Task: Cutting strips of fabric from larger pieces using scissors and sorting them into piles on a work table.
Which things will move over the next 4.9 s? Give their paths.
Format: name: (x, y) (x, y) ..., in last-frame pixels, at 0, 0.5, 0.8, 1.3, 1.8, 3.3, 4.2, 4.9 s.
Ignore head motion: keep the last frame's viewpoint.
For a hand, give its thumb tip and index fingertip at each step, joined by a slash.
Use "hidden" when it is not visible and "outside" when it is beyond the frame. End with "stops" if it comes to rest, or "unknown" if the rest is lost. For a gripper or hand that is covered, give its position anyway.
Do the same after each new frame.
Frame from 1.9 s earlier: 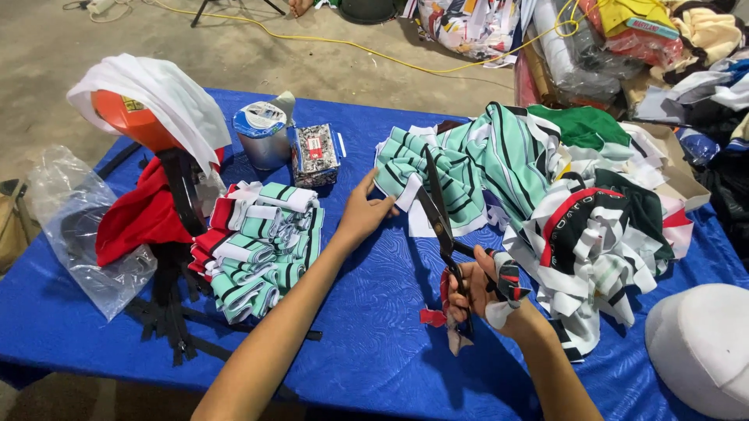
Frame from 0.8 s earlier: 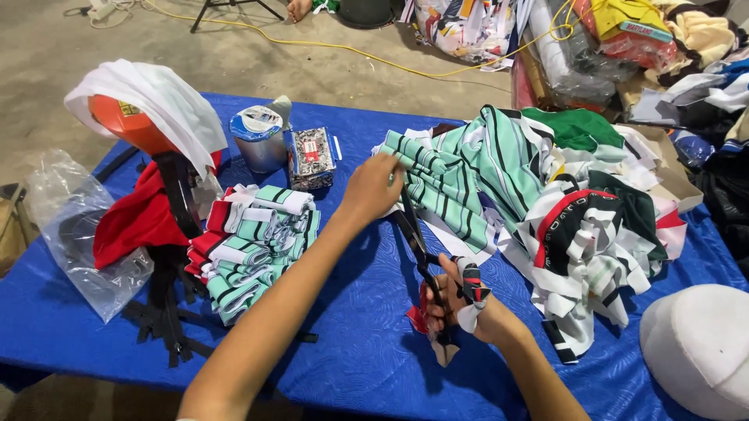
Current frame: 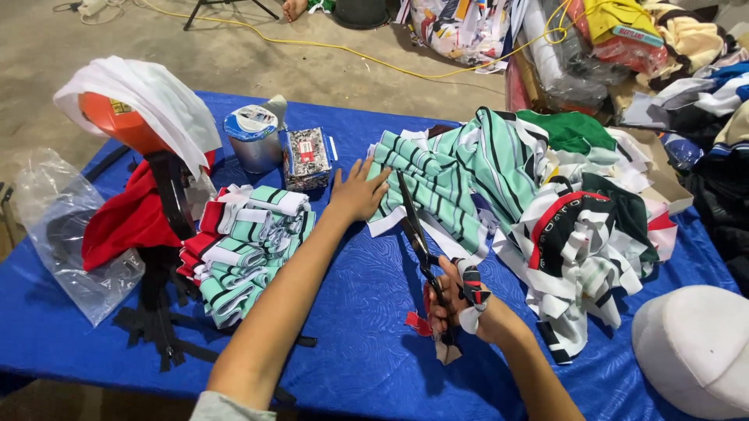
large black scissors: (423, 256) (426, 264) (429, 274) (427, 262) (426, 265) stops
mint green fabric with black stripes: (442, 182) (448, 172) (458, 176) (452, 192) (432, 180) (430, 181) (421, 179) (420, 181)
left hand: (386, 185)/(390, 171) (476, 207)/(443, 203) (514, 191)/(483, 201) (399, 141)/(405, 170) (394, 159)/(376, 140) (374, 222)/(369, 208) (385, 223)/(365, 211) (381, 225)/(381, 219)

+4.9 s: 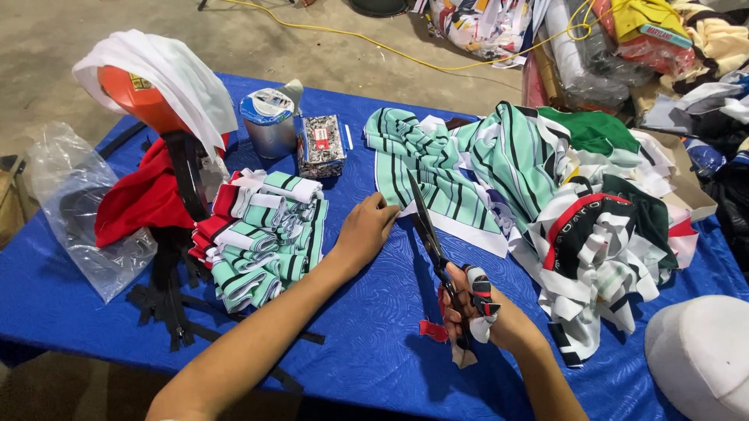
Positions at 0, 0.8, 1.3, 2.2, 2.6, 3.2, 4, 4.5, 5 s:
left hand: (397, 215)/(397, 210) (397, 192)/(400, 196) (402, 208)/(393, 187) (402, 201)/(398, 182) (405, 207)/(387, 182) stops
right hand: (449, 265)/(449, 304) (445, 266)/(439, 306) (435, 275)/(438, 312) (435, 274)/(436, 317) (436, 273)/(436, 315) (433, 274)/(441, 315) (430, 277)/(446, 317) (433, 271)/(437, 313) (430, 277)/(438, 311)

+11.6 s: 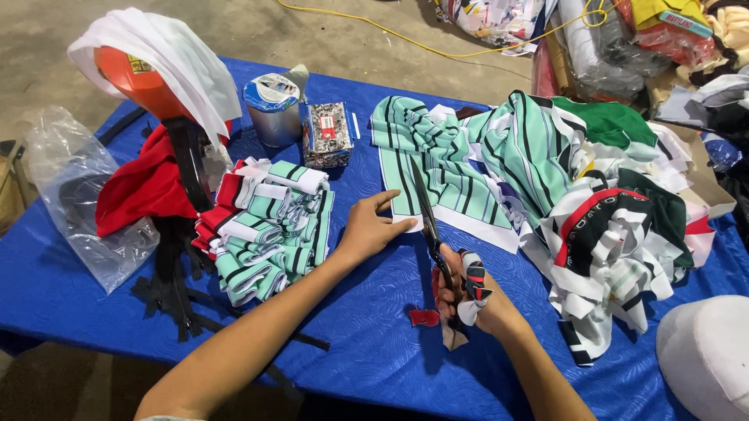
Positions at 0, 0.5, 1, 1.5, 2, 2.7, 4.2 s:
left hand: (413, 224)/(398, 191) (414, 225)/(399, 192) (409, 194)/(383, 192) (402, 200)/(395, 180) (407, 207)/(407, 189) (408, 211)/(404, 189) (411, 220)/(403, 196)
right hand: (434, 249)/(443, 289) (433, 247)/(441, 287) (435, 249)/(443, 288) (447, 254)/(453, 299) (445, 258)/(452, 298) (444, 258)/(452, 299) (437, 275)/(432, 293)

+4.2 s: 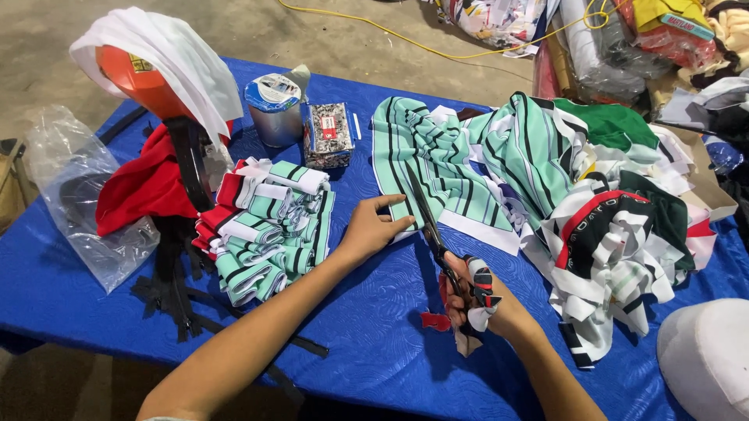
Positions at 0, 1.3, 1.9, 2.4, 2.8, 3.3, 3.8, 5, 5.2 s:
left hand: (412, 221)/(404, 196) (416, 224)/(407, 197) (414, 223)/(406, 197) (413, 225)/(406, 196) (414, 225)/(405, 196) (414, 224)/(406, 194) (412, 223)/(404, 193) (398, 216)/(407, 197) (396, 202)/(394, 180)
right hand: (438, 276)/(433, 294) (434, 251)/(437, 289) (433, 252)/(435, 291) (438, 246)/(439, 285) (434, 245)/(442, 281) (432, 248)/(440, 284) (434, 253)/(447, 289) (447, 247)/(446, 283) (444, 245)/(447, 280)

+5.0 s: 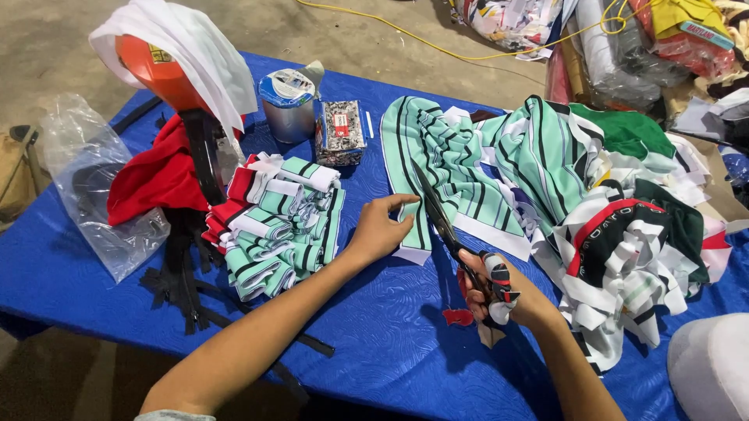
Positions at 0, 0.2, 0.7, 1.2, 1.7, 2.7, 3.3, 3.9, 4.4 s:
left hand: (409, 217)/(418, 199) (408, 203)/(407, 181) (409, 206)/(410, 197) (414, 204)/(416, 201) (415, 207)/(418, 202) (417, 206)/(419, 200) (420, 208)/(418, 203) (411, 198)/(393, 169) (410, 202)/(415, 189)

